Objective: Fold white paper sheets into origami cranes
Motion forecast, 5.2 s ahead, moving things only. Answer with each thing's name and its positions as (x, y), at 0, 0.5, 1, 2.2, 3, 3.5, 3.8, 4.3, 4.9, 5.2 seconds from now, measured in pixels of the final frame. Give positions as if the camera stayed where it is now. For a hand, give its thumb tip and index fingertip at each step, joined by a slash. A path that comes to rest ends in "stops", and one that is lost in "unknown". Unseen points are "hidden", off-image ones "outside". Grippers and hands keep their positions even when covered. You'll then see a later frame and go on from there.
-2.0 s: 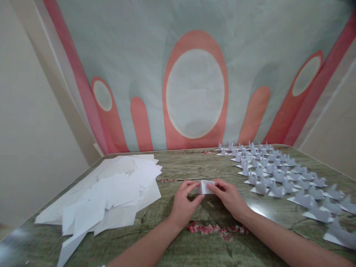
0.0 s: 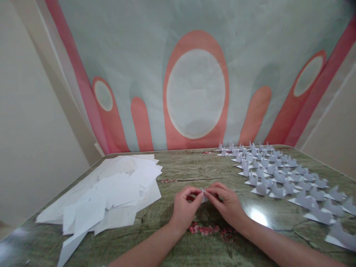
left hand: (203, 195)/(203, 195) (203, 194)/(204, 197) (206, 197)/(207, 199) (205, 197)/(203, 196) (204, 193)/(208, 199) (210, 201)/(212, 198) (209, 200)/(209, 199) (209, 195)/(213, 200) (207, 199)/(209, 206) (208, 199)/(210, 204)
right hand: (207, 195)/(204, 196) (207, 196)/(203, 198) (207, 192)/(204, 194) (206, 195)/(204, 196) (208, 191)/(205, 193) (210, 188)/(207, 189) (209, 189)/(206, 191) (209, 192)/(206, 195) stops

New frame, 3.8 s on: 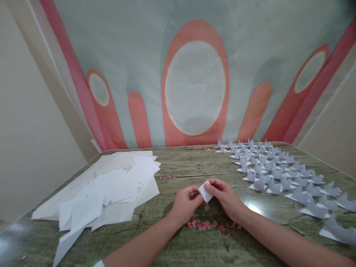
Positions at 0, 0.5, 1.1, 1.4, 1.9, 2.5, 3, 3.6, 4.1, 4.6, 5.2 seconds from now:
left hand: (207, 196)/(207, 195) (207, 191)/(211, 196) (205, 195)/(207, 202) (206, 195)/(208, 200) (207, 198)/(209, 199) (209, 199)/(211, 200) (207, 201)/(209, 206) (210, 198)/(211, 204) (209, 198)/(211, 206) (209, 198)/(212, 206) (207, 195)/(209, 200)
right hand: (207, 186)/(205, 187) (207, 188)/(204, 191) (206, 189)/(203, 191) (205, 189)/(202, 190) (206, 189)/(203, 190) (206, 188)/(203, 190) (204, 190)/(201, 192) (205, 188)/(203, 191) (205, 187)/(205, 194) stops

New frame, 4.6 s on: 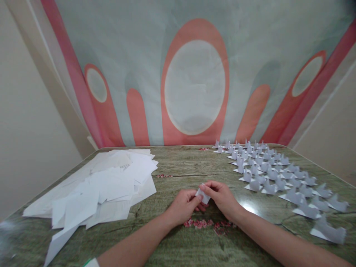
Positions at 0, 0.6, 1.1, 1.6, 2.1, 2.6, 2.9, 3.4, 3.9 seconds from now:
small folded white paper: (203, 194) (202, 189) (201, 188) (199, 195) (200, 190) (199, 187) (195, 185) (197, 182) (201, 189)
left hand: (206, 197)/(208, 205) (204, 194)/(206, 199) (202, 194)/(202, 192) (196, 188)/(197, 189) (198, 187)/(197, 185) (197, 186)/(198, 188) (194, 183)/(195, 184) (195, 184)/(196, 189) (199, 190)/(201, 190)
right hand: (202, 187)/(202, 194) (201, 188)/(201, 193) (201, 188)/(201, 192) (198, 195)/(200, 199) (199, 193)/(202, 198) (199, 193)/(204, 199) (199, 193)/(203, 200) (201, 188)/(203, 196) (205, 184)/(203, 190)

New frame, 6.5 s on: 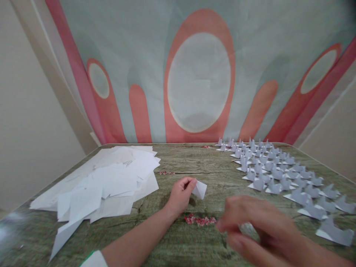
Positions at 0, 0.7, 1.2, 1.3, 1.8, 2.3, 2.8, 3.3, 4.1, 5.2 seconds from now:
small folded white paper: (200, 190) (204, 209) (206, 197) (205, 197) (205, 201) stops
left hand: (197, 181)/(198, 186) (208, 195)/(206, 203) (204, 207)/(205, 197) (203, 214)/(206, 201) (205, 217)/(206, 203) (207, 220)/(206, 204) (209, 220)/(207, 202) (210, 223)/(205, 202) (197, 206)/(202, 208) (200, 207)/(202, 208)
right hand: (229, 230)/(222, 227) (216, 211)/(207, 209) (214, 202)/(211, 202) (214, 201)/(210, 202) (211, 212)/(208, 207) (213, 205)/(207, 203) (212, 207)/(207, 205) (212, 207)/(208, 204) (212, 211)/(207, 204) (209, 202)/(208, 203)

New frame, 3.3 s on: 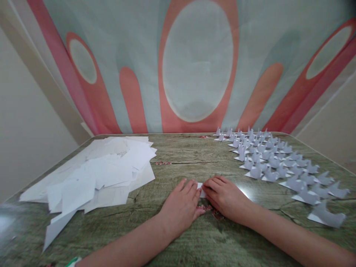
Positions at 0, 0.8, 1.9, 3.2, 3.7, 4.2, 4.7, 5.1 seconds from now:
left hand: (206, 210)/(201, 191) (193, 195)/(198, 197) (196, 196)/(198, 197) (204, 212)/(201, 198) (204, 217)/(201, 199) stops
right hand: (208, 195)/(204, 192) (208, 199)/(203, 192) (205, 191)/(204, 192) stops

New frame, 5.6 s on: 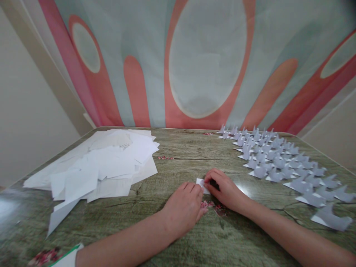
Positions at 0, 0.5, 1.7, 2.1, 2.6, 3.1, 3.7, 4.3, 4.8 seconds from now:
left hand: (207, 210)/(202, 195) (206, 208)/(201, 195) (205, 208)/(202, 190) (198, 193)/(202, 189) (196, 192)/(203, 186) (200, 196)/(203, 187) (202, 198)/(204, 193) (204, 202)/(208, 197) (203, 192)/(208, 190)
right hand: (207, 184)/(206, 185) (207, 184)/(206, 185) (213, 195)/(209, 191) (212, 194)/(206, 187) (208, 187)/(203, 185) stops

